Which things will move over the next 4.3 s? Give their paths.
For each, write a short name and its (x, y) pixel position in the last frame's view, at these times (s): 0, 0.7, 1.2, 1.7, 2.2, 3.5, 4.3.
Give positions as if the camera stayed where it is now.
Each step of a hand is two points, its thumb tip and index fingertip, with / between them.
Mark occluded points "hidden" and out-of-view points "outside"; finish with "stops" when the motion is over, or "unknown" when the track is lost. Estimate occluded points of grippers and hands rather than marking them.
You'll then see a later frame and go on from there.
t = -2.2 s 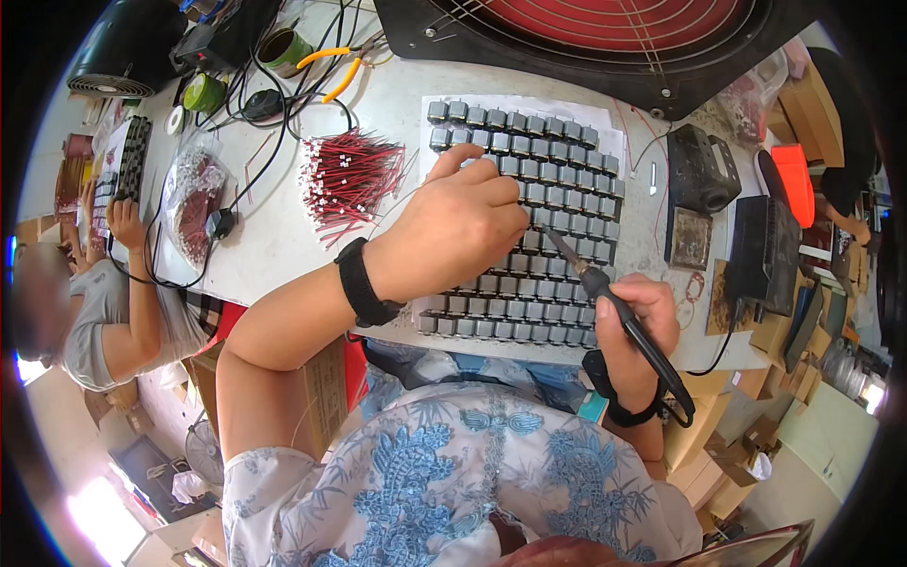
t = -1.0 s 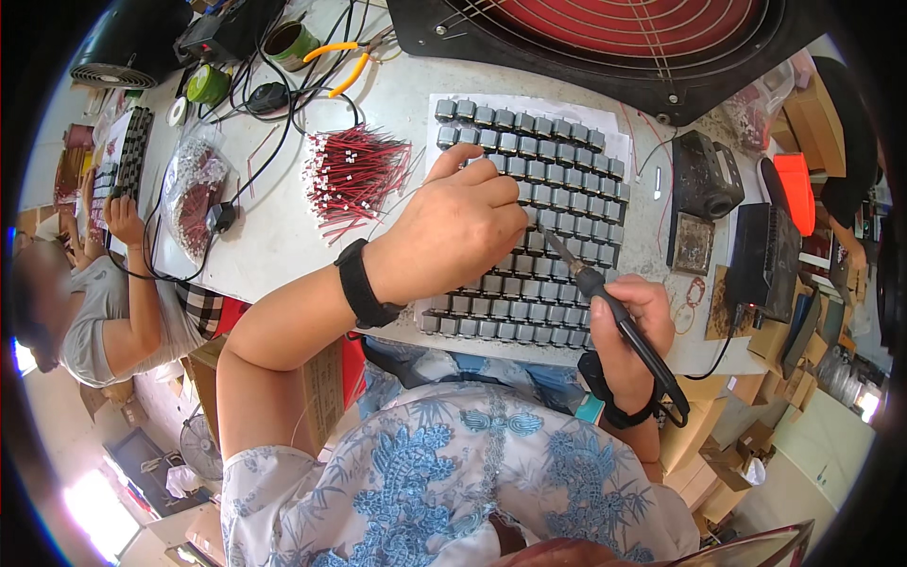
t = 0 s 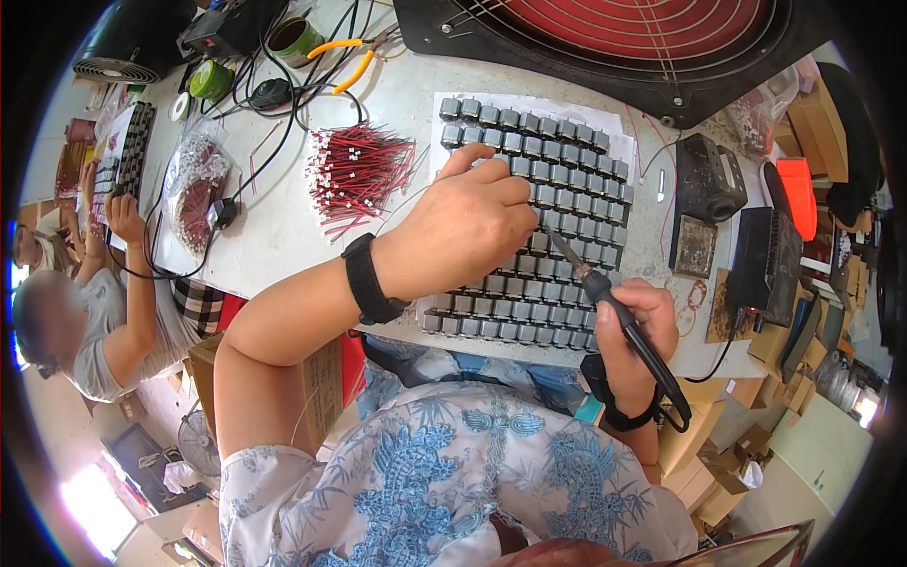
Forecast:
black soldering iron: (612, 303) (616, 304) (618, 303) (607, 302) (608, 301) (605, 303) (570, 303)
thin solder wire: (539, 227) (540, 228) (534, 225) (534, 227) (534, 226) (532, 225) (532, 323)
left hand: (516, 234)/(521, 227) (516, 231)/(520, 224) (512, 229)/(515, 223) (513, 233)/(515, 225) (510, 229)/(514, 222) (512, 227)/(516, 219) (504, 334)/(521, 326)
right hand: (599, 308)/(618, 293) (600, 310)/(620, 295) (601, 308)/(621, 293) (591, 308)/(612, 291) (592, 309)/(612, 292) (591, 311)/(610, 292) (541, 332)/(551, 312)

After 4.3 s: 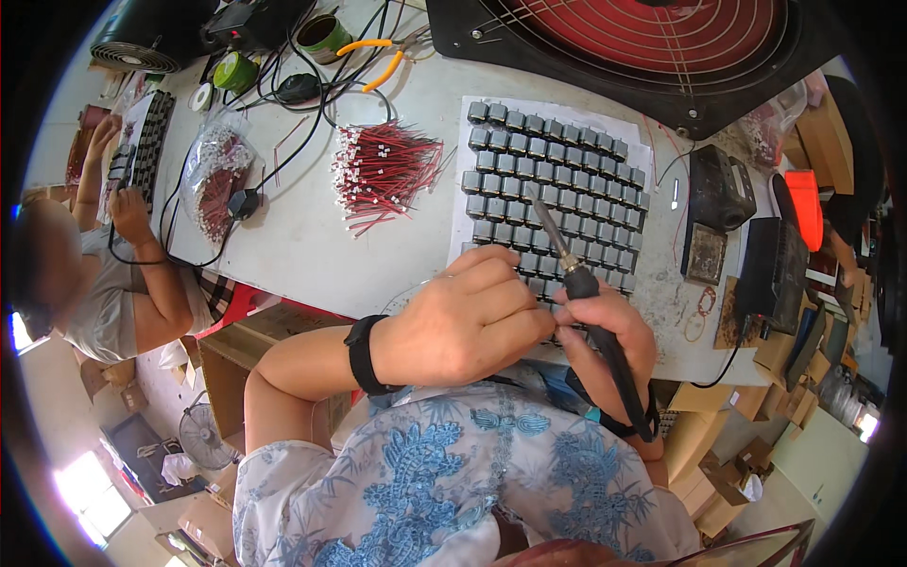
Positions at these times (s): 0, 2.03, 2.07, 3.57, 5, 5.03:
black soldering iron: (590, 302) (631, 299) (632, 299) (617, 295) stops
thin solder wire: (553, 320) (485, 254) (487, 254) (481, 257) (491, 256) (491, 256)
left hand: (524, 331)/(542, 322) (467, 268)/(470, 260) (468, 269)/(472, 261) (463, 270)/(466, 263) (472, 269)/(476, 261) (472, 269)/(476, 261)
right hand: (560, 330)/(572, 309) (618, 306)/(637, 293) (617, 305)/(636, 293) (602, 301)/(621, 286) stops

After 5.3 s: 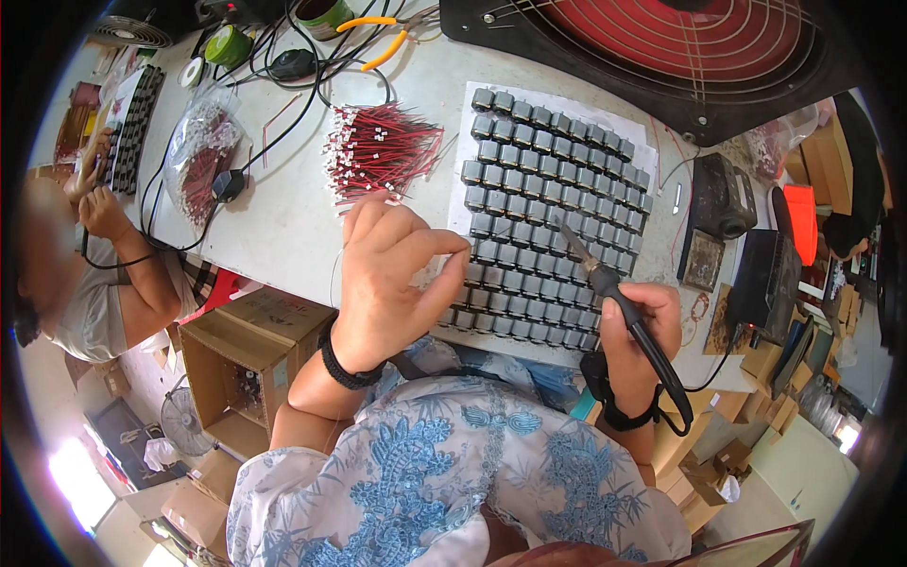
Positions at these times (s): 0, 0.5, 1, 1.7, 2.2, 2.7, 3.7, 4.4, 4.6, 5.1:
black soldering iron: (618, 298) (601, 294) (601, 293) (604, 293) (594, 291) (587, 289) (582, 283) (566, 280) stops
thin solder wire: (473, 245) (471, 251) (472, 248) (473, 247) (469, 244) (459, 243) (447, 237) (440, 233) stops
left hand: (453, 258)/(458, 250) (449, 264)/(454, 256) (450, 259)/(456, 253) (452, 262)/(456, 255) (447, 258)/(451, 250) (440, 254)/(443, 248) (428, 247)/(430, 240) (423, 243)/(425, 236) stops
right hand: (604, 302)/(625, 291) (585, 302)/(604, 286) (585, 300)/(605, 284) (590, 301)/(608, 287) (576, 300)/(597, 282) (570, 300)/(592, 280) (566, 294)/(588, 275) (550, 290)/(572, 271) stops

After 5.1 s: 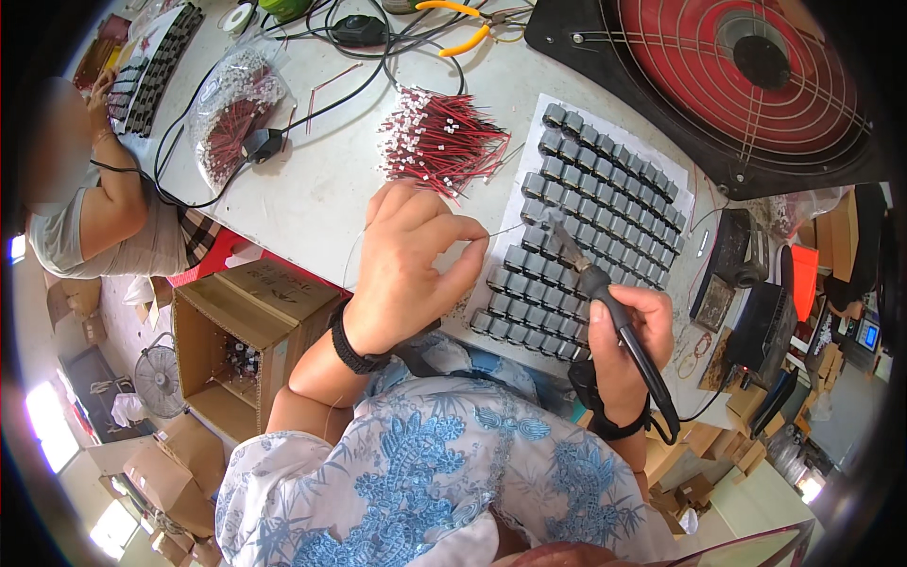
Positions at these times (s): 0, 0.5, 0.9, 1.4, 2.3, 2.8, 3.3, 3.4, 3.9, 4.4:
black soldering iron: (608, 301) (591, 297) (622, 276) (603, 298) (604, 271) (595, 268) (608, 275) stops
thin solder wire: (492, 235) (488, 232) (490, 205) (492, 223) (500, 195) (500, 197) (513, 198) (504, 193) (495, 191) (514, 200)
left hand: (471, 242)/(476, 236) (468, 242)/(469, 236) (468, 212)/(471, 206) (470, 231)/(471, 224) (480, 199)/(481, 194) (481, 201)/(482, 197) (494, 203)/(495, 199) (485, 197)/(486, 193) (478, 195)/(479, 191) (495, 206)/(499, 200)
right hand: (590, 309)/(614, 291) (573, 304)/(598, 285) (616, 299)/(637, 278) (628, 336)/(638, 323) (624, 309)/(637, 296) (612, 306)/(628, 292) (625, 316)/(640, 304) stops

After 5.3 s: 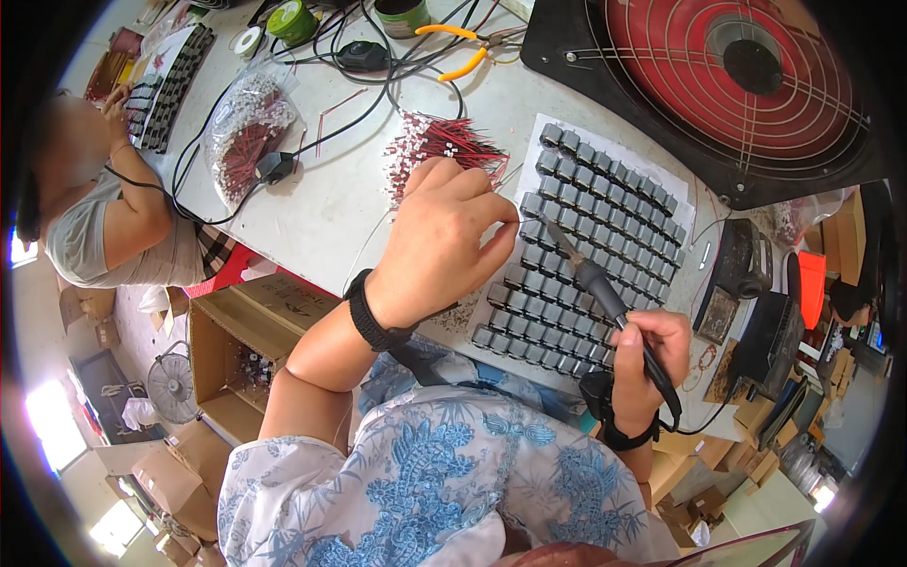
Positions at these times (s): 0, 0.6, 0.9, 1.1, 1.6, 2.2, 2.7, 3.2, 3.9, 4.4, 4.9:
black soldering iron: (604, 292) (595, 289) (619, 296) (618, 297) (615, 298) (619, 300) (627, 307) (632, 308) stops
thin solder wire: (522, 220) (513, 215) (521, 215) (534, 218) (539, 222) (547, 224) (561, 227) (564, 226) (571, 230) (584, 237) (582, 236)
left hand: (504, 227)/(508, 221) (495, 218)/(496, 214) (505, 221)/(509, 215) (515, 225)/(519, 219) (521, 229)/(527, 222) (530, 231)/(536, 224) (545, 231)/(549, 226) (548, 231)/(552, 226) (554, 232)/(560, 229) (567, 237)/(574, 235) (567, 237)/(572, 233)

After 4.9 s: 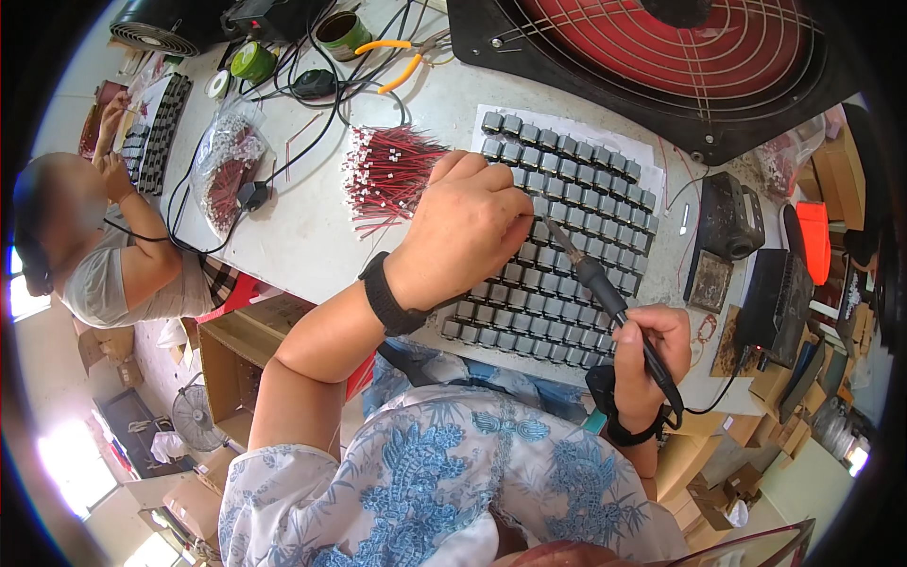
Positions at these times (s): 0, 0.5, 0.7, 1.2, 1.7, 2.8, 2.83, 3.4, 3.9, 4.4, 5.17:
black soldering iron: (602, 289) (601, 288) (597, 286) (603, 287) (605, 265) (633, 295) (631, 296) (619, 291) (632, 296) (618, 292) (631, 296)
thin solder wire: (536, 217) (523, 211) (523, 211) (523, 211) (567, 301) (484, 260) (488, 260) (492, 246) (501, 249) (489, 242) (508, 251)
left hand: (521, 221)/(524, 215) (504, 215)/(513, 208) (505, 215)/(512, 207) (507, 217)/(514, 209) (537, 324)/(555, 311) (463, 271)/(469, 265) (465, 270)/(471, 264) (471, 259)/(474, 252) (479, 260)/(484, 255) (469, 252)/(473, 247) (484, 256)/(489, 250)
right hand: (623, 326)/(634, 314) (620, 327)/(634, 313) (617, 325)/(630, 311) (625, 328)/(638, 314) (576, 318)/(588, 305) (650, 336)/(658, 314) (649, 334)/(659, 316) (636, 321)/(652, 316) (648, 328)/(660, 323) (634, 324)/(650, 319) (646, 329)/(658, 324)

